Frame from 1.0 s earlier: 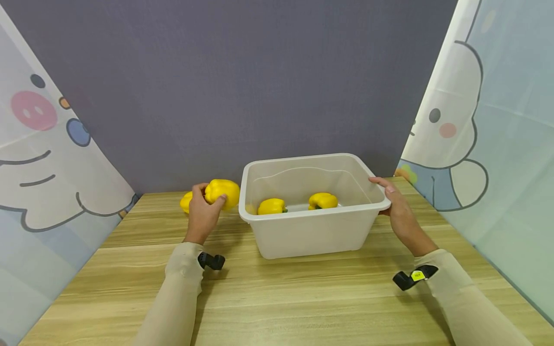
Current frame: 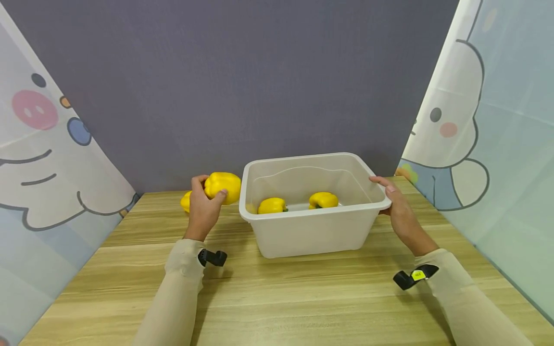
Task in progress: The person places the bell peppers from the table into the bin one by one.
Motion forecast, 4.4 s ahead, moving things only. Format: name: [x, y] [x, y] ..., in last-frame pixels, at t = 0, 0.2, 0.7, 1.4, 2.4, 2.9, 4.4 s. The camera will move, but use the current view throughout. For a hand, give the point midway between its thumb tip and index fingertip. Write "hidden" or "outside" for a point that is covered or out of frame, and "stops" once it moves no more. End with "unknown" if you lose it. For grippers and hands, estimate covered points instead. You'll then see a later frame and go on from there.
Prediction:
yellow bell pepper: [222, 187] [222, 187] [220, 184] [224, 177] [236, 178] [240, 178] [249, 179]
left hand: [212, 185] [211, 183] [209, 180] [213, 176] [226, 173] [229, 173] [240, 172]

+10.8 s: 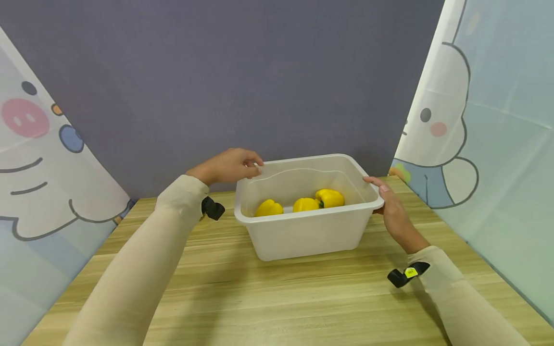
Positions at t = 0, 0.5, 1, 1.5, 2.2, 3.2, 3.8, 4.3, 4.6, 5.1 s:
left hand: [260, 169] [241, 169] [220, 177] [201, 185] [190, 199] [189, 206] stops

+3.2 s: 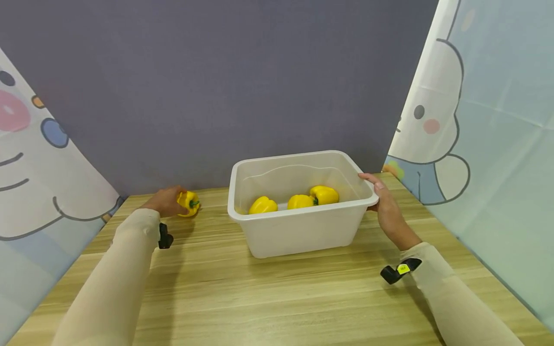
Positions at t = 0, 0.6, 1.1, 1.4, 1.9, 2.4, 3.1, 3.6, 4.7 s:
yellow bell pepper: [187, 204] [187, 205] [189, 206] [189, 207] [190, 206] [190, 206] [191, 207] [192, 206] [207, 205]
left hand: [181, 204] [180, 204] [180, 204] [182, 205] [183, 205] [184, 205] [185, 205] [187, 205] [201, 203]

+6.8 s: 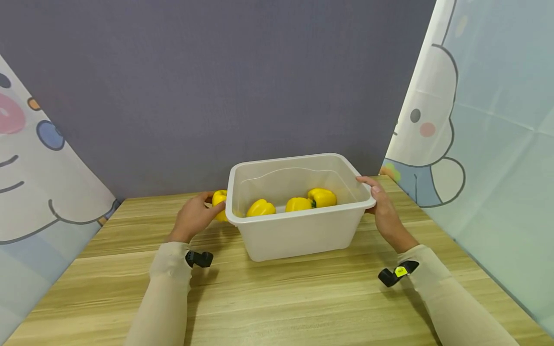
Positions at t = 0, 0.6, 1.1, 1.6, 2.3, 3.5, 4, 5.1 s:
yellow bell pepper: [222, 206] [217, 205] [214, 199] [213, 193] [209, 181] [224, 176] [233, 179] [240, 185]
left hand: [216, 200] [209, 200] [207, 189] [203, 185] [198, 178] [211, 173] [221, 173] [230, 182]

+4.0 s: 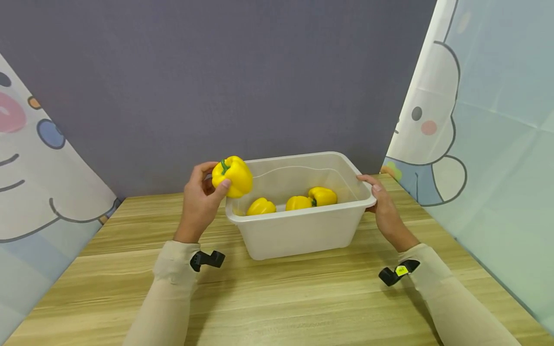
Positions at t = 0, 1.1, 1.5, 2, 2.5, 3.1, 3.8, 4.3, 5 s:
yellow bell pepper: [232, 178] [239, 184] [240, 184] [241, 183] [241, 184] [242, 182] [247, 179] [251, 178] [257, 177]
left hand: [220, 172] [229, 181] [229, 181] [230, 180] [230, 181] [233, 176] [242, 167] [248, 165] [257, 163]

